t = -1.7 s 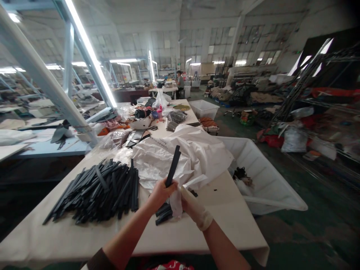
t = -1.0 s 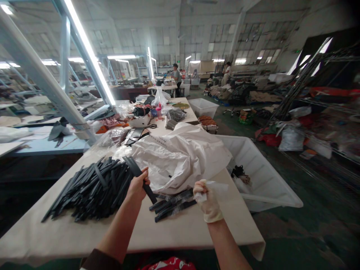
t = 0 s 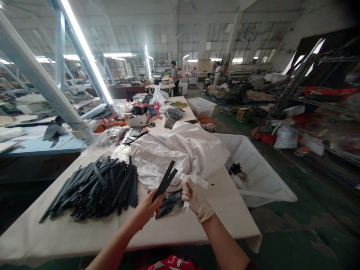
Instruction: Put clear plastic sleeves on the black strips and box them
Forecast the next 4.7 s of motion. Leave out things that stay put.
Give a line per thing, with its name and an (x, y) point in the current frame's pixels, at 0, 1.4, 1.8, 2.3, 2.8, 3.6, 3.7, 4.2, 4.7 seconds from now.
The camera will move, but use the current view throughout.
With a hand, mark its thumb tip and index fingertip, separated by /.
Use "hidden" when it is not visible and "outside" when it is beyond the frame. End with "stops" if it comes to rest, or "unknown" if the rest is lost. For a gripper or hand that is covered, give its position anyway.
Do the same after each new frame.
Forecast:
black strip: (163, 189) (169, 209) (172, 208) (178, 203) (178, 198) (179, 195) (181, 194) (186, 194) (183, 196)
black strip: (160, 186) (161, 200) (165, 202) (175, 197) (167, 198) (171, 196) (174, 194) (178, 194) (177, 193)
clear plastic sleeve: (194, 181) (202, 189) (195, 197) (191, 195) (191, 192) (179, 195) (181, 195) stops
left hand: (164, 195)/(162, 198) (161, 217)/(164, 212) (165, 217)/(167, 209) (174, 212)/(174, 201) (169, 204)/(168, 209) (166, 203)/(166, 206) (172, 202)/(171, 206) (173, 202)/(172, 205) (174, 199)/(172, 201)
right hand: (188, 178)/(187, 185) (183, 189)/(182, 189) (184, 193)/(180, 195) (183, 199)/(183, 201) (185, 188)/(182, 192) (181, 189)/(180, 192) (179, 192)/(178, 194) (183, 193)/(182, 202) (188, 190)/(185, 198)

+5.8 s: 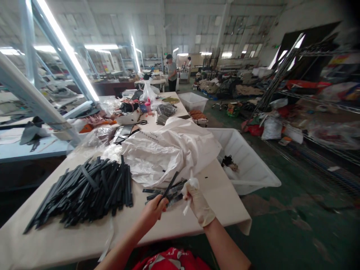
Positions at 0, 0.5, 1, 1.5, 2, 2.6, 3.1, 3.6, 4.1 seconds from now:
black strip: (166, 193) (176, 205) (185, 191) (190, 206) (177, 202) (173, 203) (169, 204) stops
black strip: hidden hidden hidden hidden hidden hidden hidden (121, 187) (128, 163)
clear plastic sleeve: (192, 185) (198, 178) (192, 184) (190, 206) (177, 202) hidden hidden hidden (174, 206)
clear plastic sleeve: hidden hidden (184, 185) (201, 190) (197, 207) (174, 213) (157, 197) (153, 184) (173, 167)
left hand: (167, 199)/(167, 207) (174, 215)/(175, 225) unknown
right hand: (187, 185)/(187, 191) (188, 183)/(189, 191) (179, 199)/(181, 208) (196, 199)/(191, 205) (203, 205)/(202, 205) (174, 204)/(175, 198) (156, 208)/(158, 204) (145, 190)/(147, 198) (170, 167)/(170, 173)

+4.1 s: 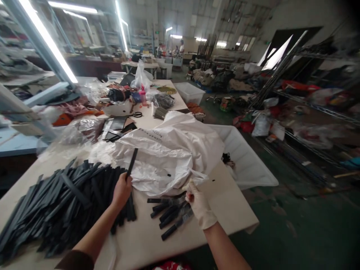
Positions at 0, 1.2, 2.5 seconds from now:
black strip: (129, 171) (192, 234) (200, 209)
clear plastic sleeve: (192, 180) (230, 197) (210, 203)
left hand: (131, 179)/(131, 177) (191, 245)/(189, 249) (191, 220)/(190, 226)
right hand: (191, 181)/(188, 188) (221, 197)/(213, 201) (202, 211)/(198, 219)

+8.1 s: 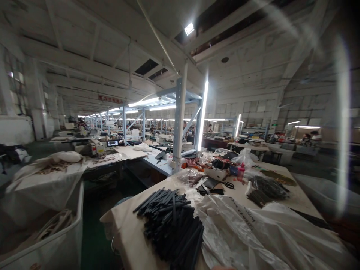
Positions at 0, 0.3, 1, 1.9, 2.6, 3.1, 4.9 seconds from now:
black strip: hidden hidden hidden (220, 266) outside outside outside
black strip: hidden hidden hidden (217, 262) outside outside outside
black strip: hidden hidden hidden (216, 260) outside outside outside
black strip: hidden hidden hidden (214, 258) outside outside outside

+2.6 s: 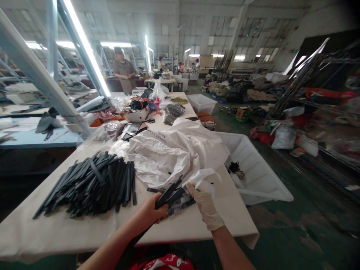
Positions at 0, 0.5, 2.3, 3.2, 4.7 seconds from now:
black strip: (168, 202) (190, 194) (182, 202) hidden hidden
black strip: (160, 202) (168, 202) (174, 199) (172, 213) (184, 215)
black strip: (159, 202) (168, 201) (173, 198) (169, 212) (167, 217)
black strip: (158, 201) (167, 201) (172, 197) (167, 211) (166, 217)
clear plastic sleeve: (198, 178) (199, 189) (188, 201) hidden hidden
clear plastic sleeve: hidden (209, 216) (195, 199) (201, 199) (190, 214)
left hand: (169, 205)/(169, 205) (178, 203)/(176, 203) (179, 201)/(177, 204) (177, 215)/(172, 220) (173, 221)/(173, 217)
right hand: (185, 185)/(188, 191) (187, 198)/(186, 209) (198, 191)/(198, 198) (196, 200)/(200, 209) (165, 203)/(166, 196)

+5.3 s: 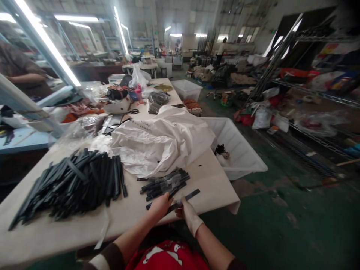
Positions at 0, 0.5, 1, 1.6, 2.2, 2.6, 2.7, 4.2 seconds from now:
black strip: (181, 202) (177, 197) (170, 202) stops
black strip: (168, 196) (134, 176) (143, 155) (140, 184) (156, 199) (174, 187) (174, 184) (168, 195)
black strip: (167, 195) (134, 175) (143, 154) (138, 184) (149, 203) (153, 200) (154, 196) (134, 161)
clear plastic sleeve: (181, 202) (180, 196) (177, 198) (172, 201) stops
clear plastic sleeve: hidden hidden hidden (156, 167) (184, 174) (188, 174) (184, 175) (170, 194)
left hand: (172, 199)/(171, 202) (138, 174)/(138, 175) (146, 157)/(147, 157) (142, 179)/(144, 189) (165, 191)/(159, 196) (166, 195)/(162, 196) (164, 193)/(161, 194) (147, 158)/(150, 157)
right hand: (182, 193)/(175, 202) (171, 196)/(168, 206) (155, 180)/(156, 186) (158, 161)/(162, 173) (178, 170)/(175, 175) (169, 184)/(166, 191) (168, 186)/(164, 189) (165, 195)/(164, 203)

